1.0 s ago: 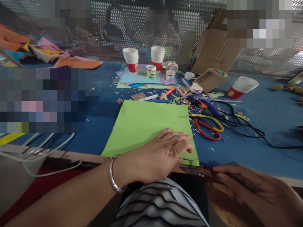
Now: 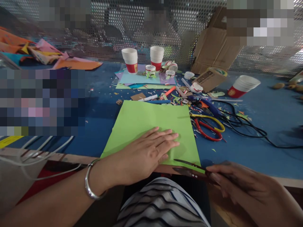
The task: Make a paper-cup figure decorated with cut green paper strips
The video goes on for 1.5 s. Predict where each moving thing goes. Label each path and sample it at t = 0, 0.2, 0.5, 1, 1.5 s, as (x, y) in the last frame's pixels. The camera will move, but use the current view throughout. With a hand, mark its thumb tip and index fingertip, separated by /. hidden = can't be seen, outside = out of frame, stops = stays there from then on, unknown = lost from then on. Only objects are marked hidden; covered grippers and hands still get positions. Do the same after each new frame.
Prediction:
left hand: (168, 156)/(180, 145) (169, 157)/(179, 146) (168, 156)/(179, 146) (168, 156)/(178, 148) (159, 163)/(171, 145)
right hand: (214, 177)/(205, 173) (213, 175)/(204, 172) (212, 177)/(203, 169) (208, 178)/(199, 170) (209, 179)/(200, 170)

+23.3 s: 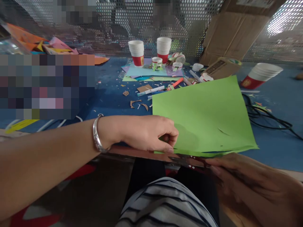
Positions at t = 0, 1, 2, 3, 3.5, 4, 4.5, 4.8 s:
dark thread snips: (196, 164) (185, 159) (183, 162) (181, 163) (182, 165) (184, 166) (183, 164) (178, 164)
left hand: (171, 152)/(167, 151) (172, 154)/(172, 152) (166, 152)/(168, 152) (160, 153)/(160, 151) stops
right hand: (214, 169)/(204, 164) (201, 165)/(194, 163) (201, 168)/(193, 166) (198, 168)/(190, 167) (202, 168)/(193, 168) (205, 169)/(194, 167) (200, 168)/(193, 165) (194, 164)/(187, 164)

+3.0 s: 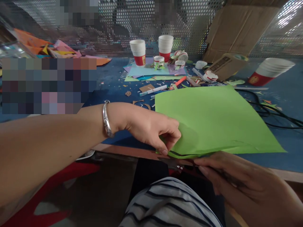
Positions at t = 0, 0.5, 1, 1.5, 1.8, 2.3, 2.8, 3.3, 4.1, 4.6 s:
green paper sheet: (208, 119) (209, 119) (208, 118) (208, 118) (208, 119) (207, 119) (199, 116) stops
dark thread snips: (186, 164) (186, 165) (188, 167) (187, 165) (182, 165) (172, 164) (209, 150) (206, 126) stops
thin green paper strip: hidden hidden hidden hidden hidden hidden (203, 108) (165, 48) (179, 76) (178, 79)
left hand: (164, 154)/(164, 151) (164, 152)/(164, 151) (164, 153)/(164, 151) (164, 152)/(164, 152) (164, 153)/(164, 152) (165, 154)/(165, 152) (177, 113)/(173, 112) (173, 56)/(167, 54) (188, 70)/(179, 81) (181, 81)/(180, 81)
right hand: (203, 169)/(195, 168) (208, 169)/(198, 169) (210, 171)/(199, 168) (205, 170)/(197, 166) (199, 165)/(192, 165) (189, 164)/(181, 166) (229, 152)/(220, 153) (225, 120)/(215, 123) (195, 102)/(184, 100) (203, 82)/(199, 84)

